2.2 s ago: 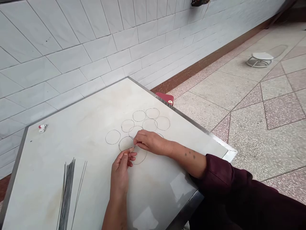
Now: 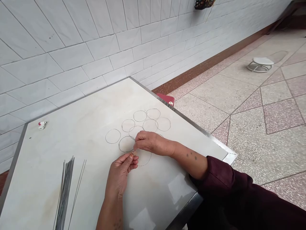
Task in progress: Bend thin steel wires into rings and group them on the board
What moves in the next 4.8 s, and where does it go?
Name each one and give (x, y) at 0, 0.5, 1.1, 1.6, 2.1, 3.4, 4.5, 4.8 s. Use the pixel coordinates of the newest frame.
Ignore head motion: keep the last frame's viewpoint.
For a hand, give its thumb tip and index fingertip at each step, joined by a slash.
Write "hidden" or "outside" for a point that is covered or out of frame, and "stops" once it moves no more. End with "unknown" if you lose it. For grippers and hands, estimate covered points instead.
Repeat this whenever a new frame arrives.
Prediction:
thin steel wire ring: (142, 155) (142, 157) (143, 160) (143, 156) (140, 151) (125, 148) (128, 145) (128, 146)
left hand: (134, 154)/(135, 154) (135, 157)/(137, 158) (134, 159)/(133, 160) (133, 158)/(130, 156) (129, 156)/(127, 155) (119, 154)/(120, 154) (119, 154)/(120, 156) (118, 154)/(118, 155)
right hand: (137, 147)/(135, 149) (135, 151)/(134, 152) (137, 149)/(135, 153) (137, 146)/(134, 147) (135, 139)/(135, 142) (132, 157)/(132, 153) (133, 143)/(133, 137) (132, 152)/(132, 136)

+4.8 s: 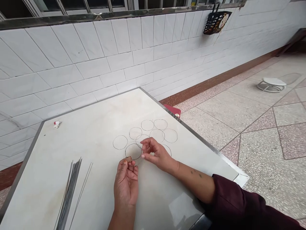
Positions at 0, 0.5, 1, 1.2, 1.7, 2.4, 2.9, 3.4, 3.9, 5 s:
thin steel wire ring: (136, 152) (140, 156) (142, 156) (142, 155) (143, 155) (140, 155) (140, 155) (140, 154) (141, 155) (144, 167)
left hand: (127, 160)/(126, 160) (134, 161)/(133, 162) (135, 162)/(134, 163) (134, 161)/(135, 163) (136, 161)/(135, 161) (135, 159)/(135, 162) (134, 159)/(136, 159) (127, 159)/(131, 157) (131, 158)/(132, 157) (136, 161)/(135, 155)
right hand: (140, 159)/(141, 143) (138, 179)/(139, 138) (138, 176)/(140, 138) (138, 174)/(141, 138) (139, 172)/(140, 138) (137, 173)/(137, 140) (139, 169)/(136, 142) (139, 166)/(138, 138) (140, 166)/(138, 138) (142, 155)/(139, 154)

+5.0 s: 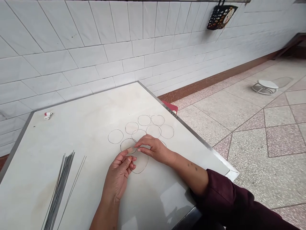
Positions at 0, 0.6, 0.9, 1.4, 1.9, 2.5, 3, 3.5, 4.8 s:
thin steel wire ring: (139, 162) (137, 158) (138, 160) (141, 169) outside outside hidden outside outside
left hand: (131, 155)/(130, 149) (130, 155)/(128, 149) (131, 154)/(129, 150) (135, 158)/(132, 150) (145, 226)/(138, 197) outside unknown
right hand: (138, 150)/(135, 149) (139, 151)/(136, 153) (139, 151)/(137, 154) (138, 158)/(137, 160) (150, 223)/(148, 220) outside unknown

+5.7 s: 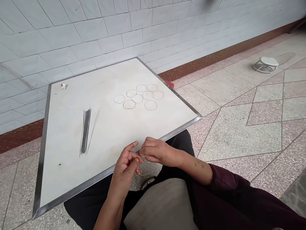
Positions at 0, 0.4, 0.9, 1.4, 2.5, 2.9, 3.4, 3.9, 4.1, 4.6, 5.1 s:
thin steel wire ring: (149, 166) (149, 166) (145, 168) (144, 168) (142, 167) (147, 165) (149, 169) (151, 171) stops
left hand: (140, 156)/(137, 143) (141, 157)/(139, 144) (129, 148)/(145, 144) (132, 150)/(145, 147) (131, 150)/(142, 143) (134, 154)/(140, 148) (139, 161)/(141, 148) (141, 162)/(143, 150) (145, 163)/(145, 152) stops
right hand: (142, 158)/(142, 159) (143, 158)/(142, 159) (141, 155)/(139, 156) (142, 154)/(140, 155) (139, 158)/(138, 155) (141, 153)/(140, 154) (143, 157)/(139, 160) (144, 159)/(139, 163) (145, 161)/(142, 165) (144, 165)/(141, 167) (144, 164)/(144, 165)

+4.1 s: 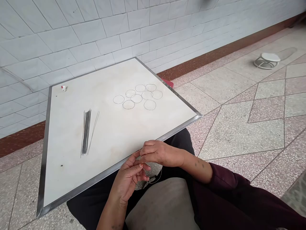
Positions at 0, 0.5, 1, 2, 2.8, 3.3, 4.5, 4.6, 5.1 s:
thin steel wire ring: (152, 171) (152, 171) (151, 169) (142, 160) (140, 159) (140, 159) (140, 157) stops
left hand: (144, 163)/(145, 152) (146, 164)/(144, 152) (145, 162)/(143, 151) (137, 157)/(128, 145) (133, 156)/(126, 146) (131, 158)/(122, 149) (131, 155)/(125, 147) stops
right hand: (144, 161)/(141, 165) (144, 164)/(141, 166) (144, 163)/(144, 164) (140, 179)/(132, 146) (140, 180)/(132, 143) (142, 182)/(137, 135) (142, 178)/(133, 141) stops

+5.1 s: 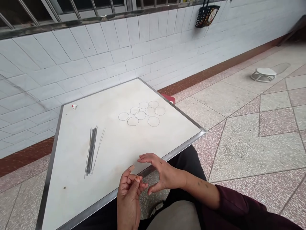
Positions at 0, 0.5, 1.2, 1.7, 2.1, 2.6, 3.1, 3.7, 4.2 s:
thin steel wire ring: (147, 177) (147, 177) (146, 175) (146, 147) (145, 130) (144, 127) stops
left hand: (138, 176)/(133, 166) (138, 176)/(134, 167) (130, 170)/(139, 161) (126, 171)/(132, 164) (123, 171)/(128, 165) (123, 171)/(127, 165) (123, 171)/(127, 165) (103, 182)/(103, 177) (97, 159)/(100, 152)
right hand: (149, 202)/(139, 162) (149, 200)/(140, 161) (146, 196)/(139, 160) (143, 159)/(144, 137) (139, 136)/(145, 123) (138, 133)/(146, 122) (138, 131)/(145, 120) (134, 177)/(130, 172) (133, 176)/(129, 173)

